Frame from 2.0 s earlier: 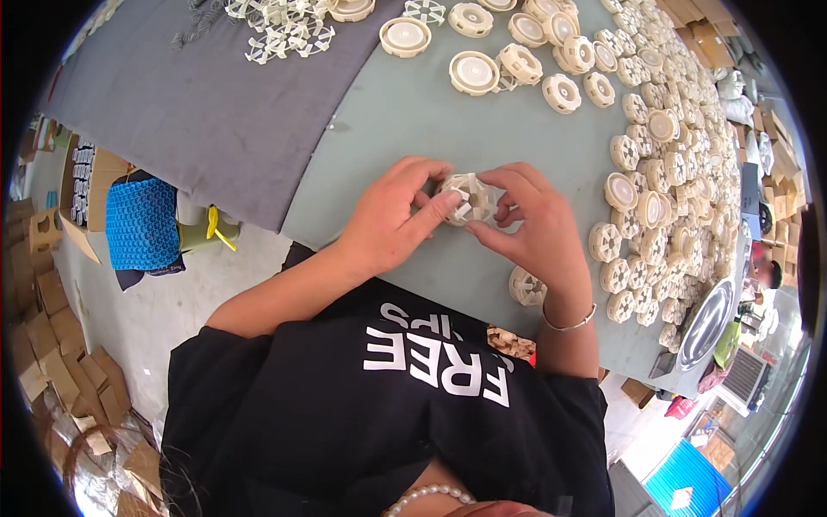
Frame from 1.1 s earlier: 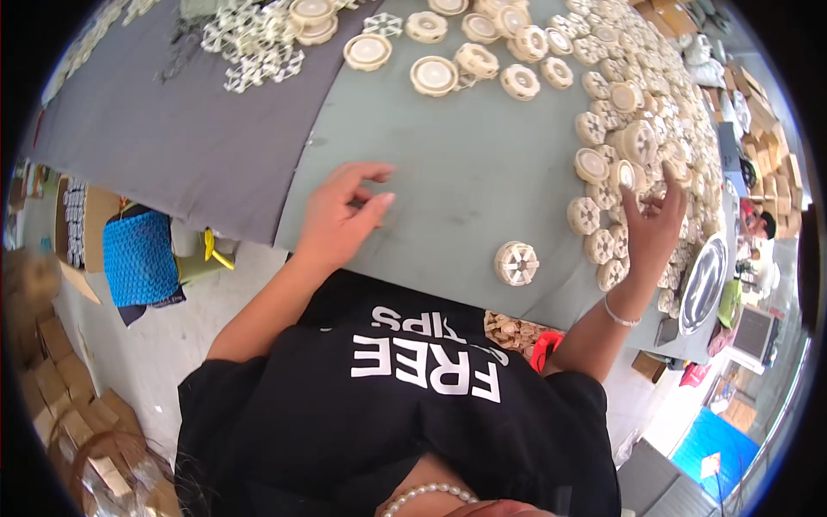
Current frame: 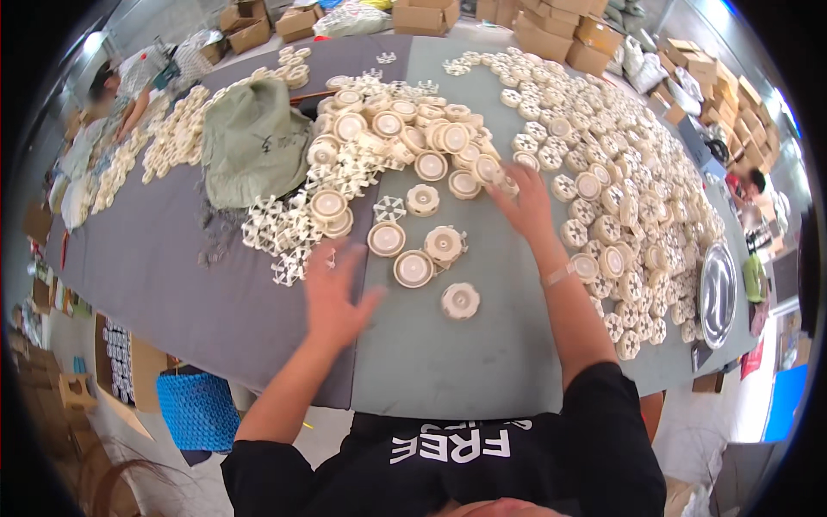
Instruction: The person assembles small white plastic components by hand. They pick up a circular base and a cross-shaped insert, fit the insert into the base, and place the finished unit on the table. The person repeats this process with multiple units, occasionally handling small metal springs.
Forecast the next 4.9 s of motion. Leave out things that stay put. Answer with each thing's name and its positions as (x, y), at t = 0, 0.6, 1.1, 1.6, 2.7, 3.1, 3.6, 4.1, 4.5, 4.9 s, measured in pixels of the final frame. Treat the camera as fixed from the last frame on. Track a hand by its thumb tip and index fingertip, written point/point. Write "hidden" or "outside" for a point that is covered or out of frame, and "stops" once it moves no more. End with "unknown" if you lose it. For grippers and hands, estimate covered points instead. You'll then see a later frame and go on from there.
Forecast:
round white plastic base: (413, 268) (437, 284) (431, 309) (386, 334) (352, 330) stops
round white plastic base: hidden hidden hidden hidden hidden hidden (339, 214) (403, 318) (402, 343) (402, 343)
round white plastic base: (443, 244) (443, 244) (443, 244) (443, 244) (443, 244) (443, 244) (443, 244) (443, 244) (420, 254) (420, 309)
round white plastic base: hidden (475, 266) (478, 296) (466, 336) stops
round white plastic base: (460, 300) (460, 300) (460, 300) (434, 369) stops
round white plastic base: (386, 239) (389, 250) (383, 258) (383, 258) (383, 258) (383, 258) (383, 258) (383, 258) (383, 258) (372, 253)
round white plastic base: (423, 199) (423, 199) (423, 199) (423, 199) (388, 207) (399, 202) stops
bunch of small metal springs: hidden hidden hidden hidden hidden (205, 240) (217, 261) (272, 318) (286, 347) (294, 335)
left hand: (378, 287)/(354, 249) (430, 319)/(424, 269) (430, 328)/(425, 283) (432, 365)/(416, 329) (312, 254)/(319, 260) (221, 236)/(203, 238) (220, 248)/(217, 243) (251, 294)/(263, 289) (269, 323)/(278, 324) (278, 316)/(289, 316)
right hand: (492, 190)/(506, 165) (495, 182)/(498, 165) (456, 257)/(458, 228) (450, 250)/(443, 236) (394, 214)/(395, 192) (350, 242)/(326, 212) (349, 232)/(349, 200) (384, 288)/(388, 278) (416, 266)/(411, 246) (370, 263)/(374, 245)

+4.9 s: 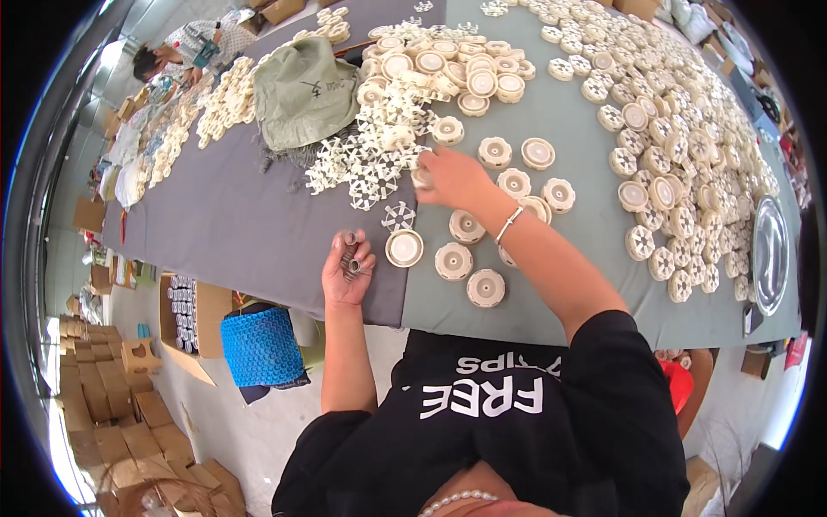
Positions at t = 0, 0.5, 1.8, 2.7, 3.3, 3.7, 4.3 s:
round white plastic base: hidden hidden (568, 270) (568, 270) (559, 284) (557, 284) (510, 285)
round white plastic base: hidden hidden hidden (548, 103) (575, 291) (590, 288) (550, 280)
round white plastic base: (535, 211) (535, 211) (535, 211) (535, 211) (535, 211) (535, 211) (518, 197)
round white plastic base: (538, 153) (535, 152) (544, 172) stops
round white plastic base: (423, 177) (465, 178) stops
bunch of small metal springs: (350, 258) (351, 256) (375, 263) (369, 274) (374, 280) (502, 342) (601, 353)
left hand: (335, 241)/(345, 240) (338, 236)/(348, 237) (372, 244)/(375, 241) (370, 265)/(370, 263) (373, 262)/(376, 261) (518, 350)/(514, 348) (606, 374)/(602, 369)
right hand: (423, 189)/(427, 173) (533, 163)/(531, 140) (414, 250)/(410, 223) (550, 107)/(549, 97) (559, 293)/(575, 254) (583, 300)/(609, 266) (530, 219)/(521, 197)

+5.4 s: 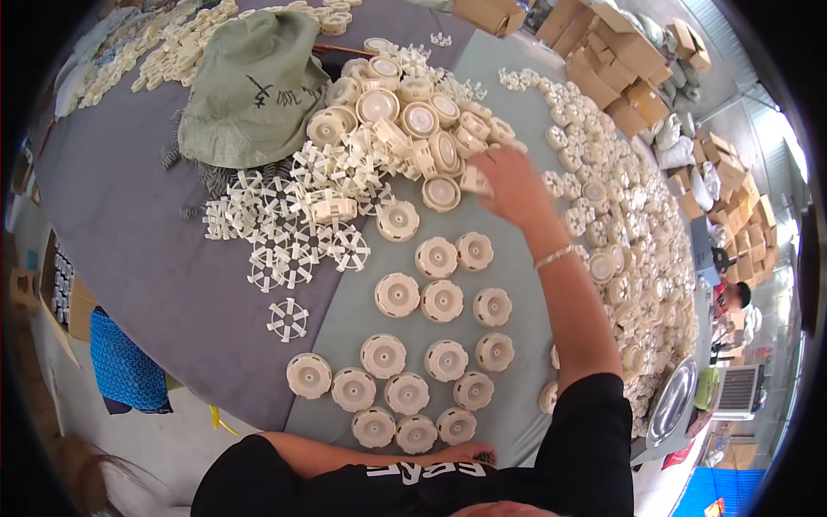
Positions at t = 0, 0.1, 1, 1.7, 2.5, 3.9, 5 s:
round white plastic base: (478, 178) (491, 202) (508, 392) (491, 416) stops
bunch of small metal springs: (483, 456) (485, 456) (436, 460) (437, 465) (445, 466) (446, 454) (418, 460)
left hand: (491, 471)/(493, 467) (495, 471)/(495, 468) (460, 462)/(466, 461) (460, 462)/(464, 457) (455, 474)/(465, 459) (453, 447)/(464, 441) (433, 428)/(444, 440)
right hand: (488, 191)/(476, 157) (494, 224)/(488, 187) (499, 399)/(525, 373) (493, 446)/(497, 441) (458, 476)/(470, 456) (455, 462)/(462, 447) (504, 391)/(510, 375)

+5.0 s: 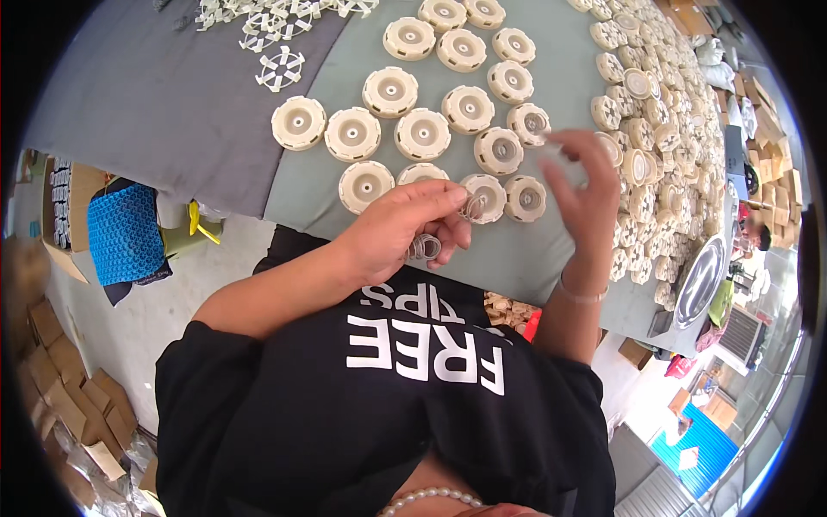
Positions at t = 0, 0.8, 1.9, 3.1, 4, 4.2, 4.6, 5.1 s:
bunch of small metal springs: (433, 239) (415, 269) (386, 277) (382, 292) (321, 195) (338, 205) (370, 220) (425, 246)
left hand: (453, 188)/(468, 213) (425, 192)/(466, 230) (402, 271)/(433, 248) (376, 276)/(385, 281) (307, 200)/(308, 173) (327, 207)/(324, 179) (369, 233)/(366, 207) (403, 253)/(416, 228)
right hand: (540, 164)/(547, 140) (431, 280)/(431, 262) (445, 253)/(461, 220) (429, 246)/(428, 221) (346, 217)/(353, 199) (361, 230)/(363, 209) (390, 252)/(400, 219) (423, 265)/(444, 242)

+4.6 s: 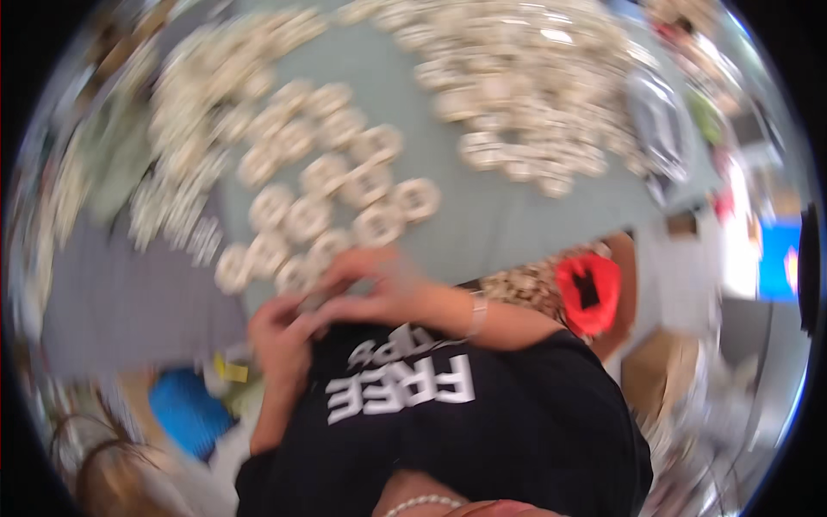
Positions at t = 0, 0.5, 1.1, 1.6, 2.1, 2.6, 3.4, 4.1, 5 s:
bunch of small metal springs: (310, 304) (344, 298) (342, 308) (310, 286) (309, 276) hidden hidden hidden hidden
bunch of small metal springs: hidden hidden hidden hidden hidden hidden (126, 230) (131, 222) (233, 180)
left hand: (322, 312)/(311, 296) (336, 312)/(334, 290) (320, 296)/(343, 300) (298, 293)/(308, 280) (303, 286)/(311, 269) (199, 224)/(196, 219) (137, 217)/(129, 232) (144, 216)/(135, 221) (206, 157)/(218, 154)
right hand: (327, 316)/(322, 291) (355, 311)/(347, 287) (359, 317)/(342, 304) (336, 239)/(317, 223) (324, 275)/(296, 262) (337, 192)/(330, 179) (337, 168)/(332, 155) (383, 129)/(386, 126) (295, 157)/(285, 132)

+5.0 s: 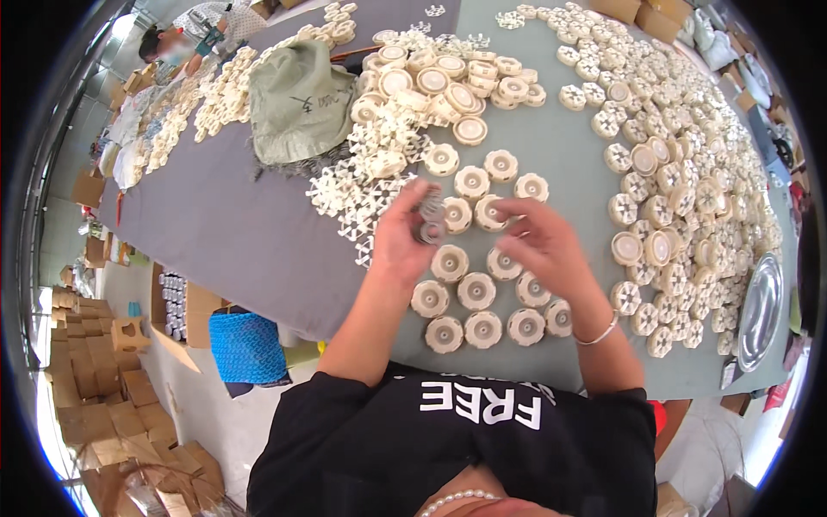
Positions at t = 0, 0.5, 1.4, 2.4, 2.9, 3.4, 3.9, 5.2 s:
bunch of small metal springs: (430, 217) (474, 228) (471, 223) (480, 228) (464, 230) (468, 234) (457, 216) (478, 224)
small metal coil spring: hidden hidden hidden hidden (506, 163) (500, 164) (477, 179) (470, 180)
left hand: (414, 183)/(425, 185) (468, 204)/(467, 196) (479, 226)/(479, 206) (471, 210)/(487, 211) (443, 198)/(480, 212) (446, 201)/(485, 218) (458, 214)/(462, 198) (476, 217)/(484, 213)
right hand: (502, 244)/(502, 214) (490, 245)/(486, 206) (510, 238)/(500, 207) (500, 232)/(496, 210) (505, 161)/(506, 150) (500, 173)/(504, 163) (479, 183)/(475, 174) (498, 230)/(496, 208)

